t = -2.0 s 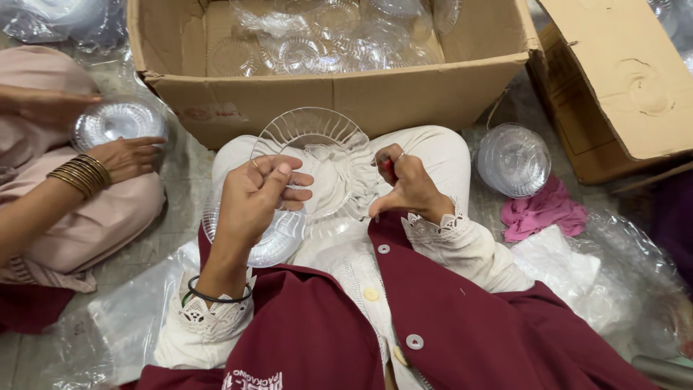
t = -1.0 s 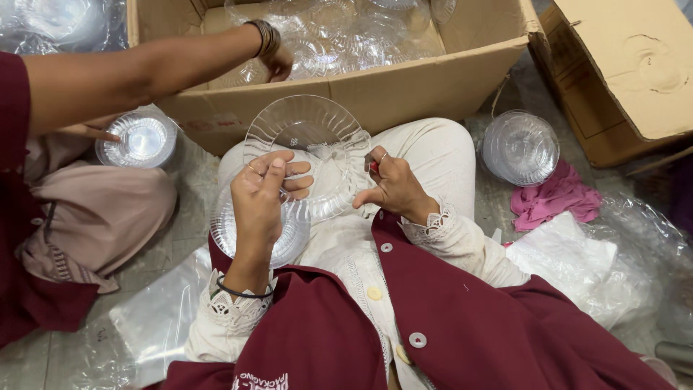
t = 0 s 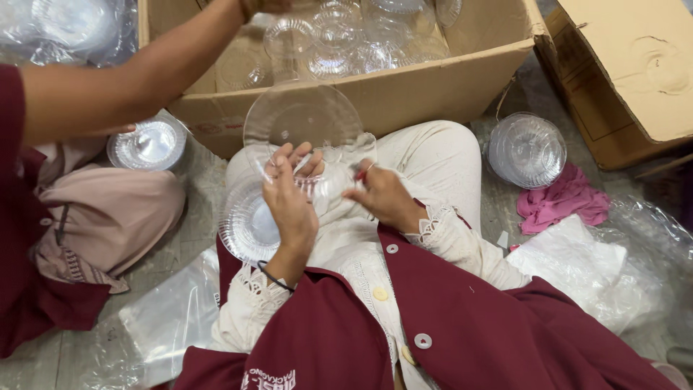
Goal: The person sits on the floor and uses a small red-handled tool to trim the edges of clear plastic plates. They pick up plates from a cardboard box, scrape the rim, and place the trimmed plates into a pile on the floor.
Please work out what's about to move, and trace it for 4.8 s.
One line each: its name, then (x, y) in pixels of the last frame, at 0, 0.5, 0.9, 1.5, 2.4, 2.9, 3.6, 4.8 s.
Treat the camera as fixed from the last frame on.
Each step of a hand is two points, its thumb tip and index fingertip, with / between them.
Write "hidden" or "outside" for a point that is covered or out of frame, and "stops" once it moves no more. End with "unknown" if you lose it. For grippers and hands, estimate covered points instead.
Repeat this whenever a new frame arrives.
small red-handled trimming tool: (362, 173) (402, 145) (375, 166) (387, 165) (374, 166) (356, 170) (415, 144) (470, 138)
clear fluted plastic plate: (303, 139) (332, 146) (302, 144) (314, 157) (307, 141) (296, 122) (282, 207) (274, 221)
clear fluted plastic plate: hidden hidden hidden hidden hidden hidden (360, 165) (400, 133)
left hand: (281, 160)/(291, 149) (299, 159)/(309, 151) (279, 152)/(292, 147) (283, 164)/(299, 164) (279, 155)/(294, 149) (279, 152)/(290, 136) (242, 192)/(233, 190) (266, 172)/(279, 164)
right hand: (341, 199)/(360, 181) (380, 143)/(382, 150) (360, 163)/(365, 170) (378, 206)/(388, 168) (354, 193)/(376, 167) (337, 186)/(355, 176) (394, 152)/(410, 131) (455, 123)/(454, 128)

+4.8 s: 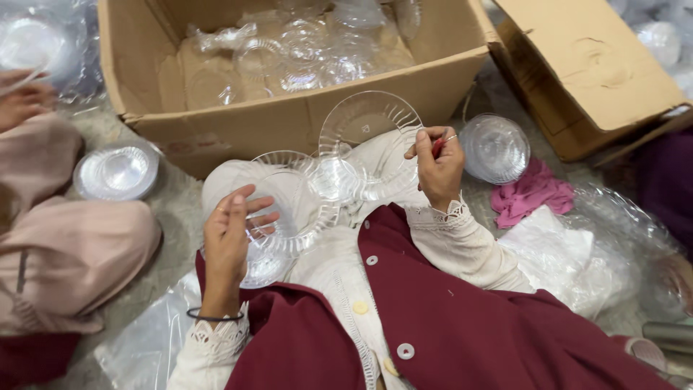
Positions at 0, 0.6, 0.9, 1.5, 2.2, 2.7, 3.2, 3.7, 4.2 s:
small red-handled trimming tool: (437, 146) (425, 151) (412, 151) (405, 148) (355, 157) (369, 164) (365, 161) (362, 176) (358, 179)
clear fluted plastic plate: (285, 203) (291, 195) (254, 229) (259, 234) (259, 252) stops
clear fluted plastic plate: (371, 146) (362, 135) (354, 151) (345, 155) (284, 156) (283, 172) (299, 204) (304, 211) (296, 204)
left hand: (240, 197)/(254, 187) (266, 195)/(269, 177) (221, 212)/(199, 190) (243, 226)/(220, 214) (276, 201)/(244, 165) (255, 197)/(264, 181) (260, 218)/(278, 208) (265, 218)/(280, 208) (260, 214)/(274, 204)
right hand: (422, 134)/(421, 138) (411, 135)/(411, 121) (397, 136)/(395, 127) (388, 138)/(385, 131) (336, 146)/(337, 131) (351, 205)/(353, 145) (372, 214)/(358, 161) (374, 219)/(362, 177) (362, 221)/(363, 180)

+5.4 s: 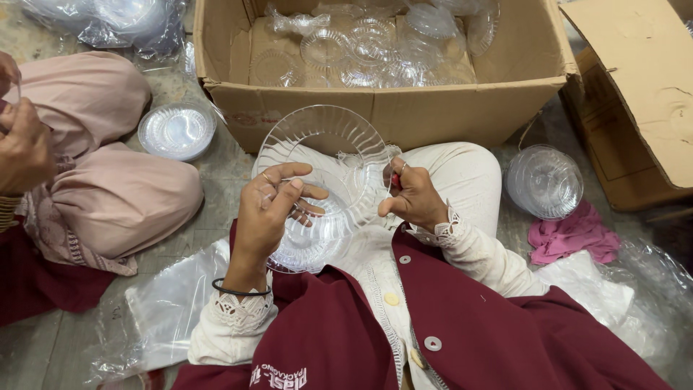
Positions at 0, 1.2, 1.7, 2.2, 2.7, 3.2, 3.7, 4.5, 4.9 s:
small red-handled trimming tool: (395, 181) (386, 176) (379, 174) (376, 174) (392, 164) (389, 163) (370, 170) (339, 150) (328, 152)
clear fluted plastic plate: (324, 171) (320, 146) (315, 140) (314, 135) (322, 133) (311, 149) (299, 138) (274, 137) (260, 137)
left hand: (297, 181)/(307, 171) (299, 170)/(303, 154) (300, 168)/(301, 151) (306, 164)/(304, 145) (318, 161)/(319, 149) (282, 161)/(296, 155) (273, 161)/(287, 153) (252, 165)/(264, 152) (242, 163)/(253, 150)
right hand: (381, 215)/(392, 180) (365, 202)/(386, 175) (358, 195)/(380, 172) (356, 185)/(376, 170) (377, 153)/(377, 158) (362, 200)/(380, 160) (350, 197)/(372, 168) (317, 184)/(341, 150) (308, 182)/(332, 152)

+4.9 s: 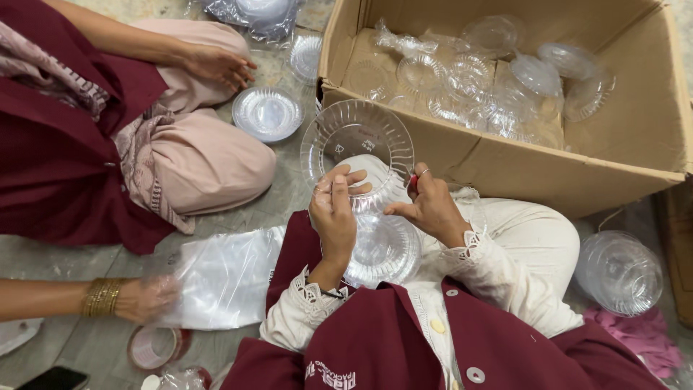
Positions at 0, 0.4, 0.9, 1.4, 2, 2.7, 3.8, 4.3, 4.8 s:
small red-handled trimming tool: (413, 185) (420, 179) (408, 183) (395, 179) (393, 178) (386, 180) (413, 184) (410, 182) (402, 165)
clear fluted plastic plate: (357, 155) (363, 146) (353, 149) (340, 145) (340, 145) (344, 140) (355, 156) (351, 153) (347, 141)
left hand: (338, 176)/(348, 165) (343, 174)/(354, 162) (338, 173)/(346, 160) (335, 174)/(337, 158) (342, 175)/(338, 158) (345, 170)/(342, 154) (336, 172)/(348, 170) (333, 175)/(346, 169) (329, 162)/(340, 154)
right hand: (385, 208)/(414, 186) (388, 209)/(420, 180) (380, 204)/(411, 182) (370, 198)/(398, 175) (367, 196)/(395, 177) (370, 182)/(382, 175) (393, 209)/(417, 185) (389, 205)/(412, 178) (383, 178)/(402, 163)

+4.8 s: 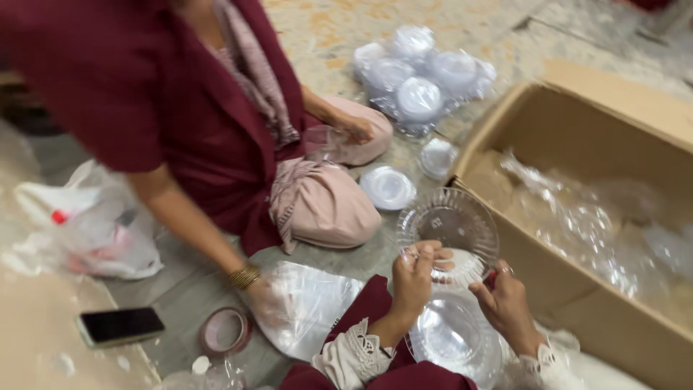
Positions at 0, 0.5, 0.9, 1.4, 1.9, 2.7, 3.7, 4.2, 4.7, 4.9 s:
small red-handled trimming tool: (491, 280) (490, 275) (487, 278) (488, 283) (479, 296) (561, 339) (539, 346) (532, 343) (556, 360) (565, 364)
clear fluted plastic plate: (447, 237) (448, 234) (450, 234) (452, 234) (458, 235) (479, 296) (472, 308) (468, 297) (485, 304) (493, 300)
left hand: (427, 248)/(438, 245) (431, 246)/(442, 241) (436, 249)/(445, 242) (445, 254)/(451, 244) (452, 259)/(455, 244) (456, 281)/(459, 282) (451, 285)/(456, 289) (448, 277)/(453, 281) (456, 275)/(464, 283) (446, 260)/(465, 274)
right hand: (468, 283)/(490, 277) (465, 280)/(492, 277) (465, 279)/(490, 278) (472, 278)/(484, 279) (469, 295)/(475, 294) (534, 362)/(551, 339) (528, 380)/(528, 344) (526, 359)/(520, 342) (536, 340)/(532, 337) (542, 341)/(538, 342)

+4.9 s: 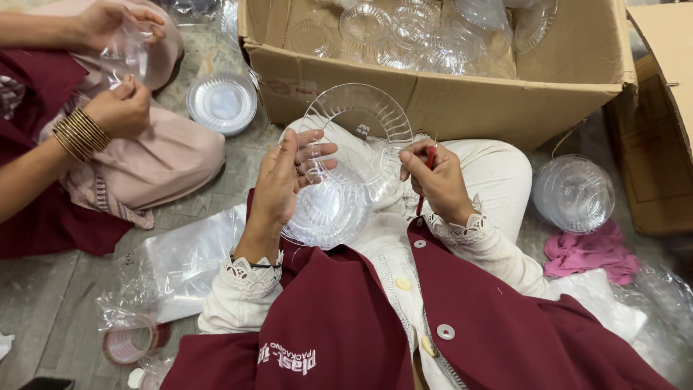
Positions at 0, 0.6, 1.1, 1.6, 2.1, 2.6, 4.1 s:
small red-handled trimming tool: (430, 163) (433, 162) (429, 165) (432, 159) (425, 136) (389, 139) (371, 143)
clear fluted plastic plate: (355, 145) (363, 133) (356, 158) (348, 181) (365, 90) (311, 114) (303, 120)
left hand: (288, 135)/(319, 136) (310, 146)/(316, 130) (309, 146)/(305, 122) (313, 149)/(314, 131) (309, 147)/(313, 124) (303, 147)/(300, 127) (296, 146)/(301, 136)
right hand: (407, 155)/(405, 158) (410, 155)/(412, 157) (406, 167)/(406, 161) (405, 164)/(405, 155) (401, 123)/(406, 122) (364, 130)/(365, 131) (354, 157)/(373, 143)

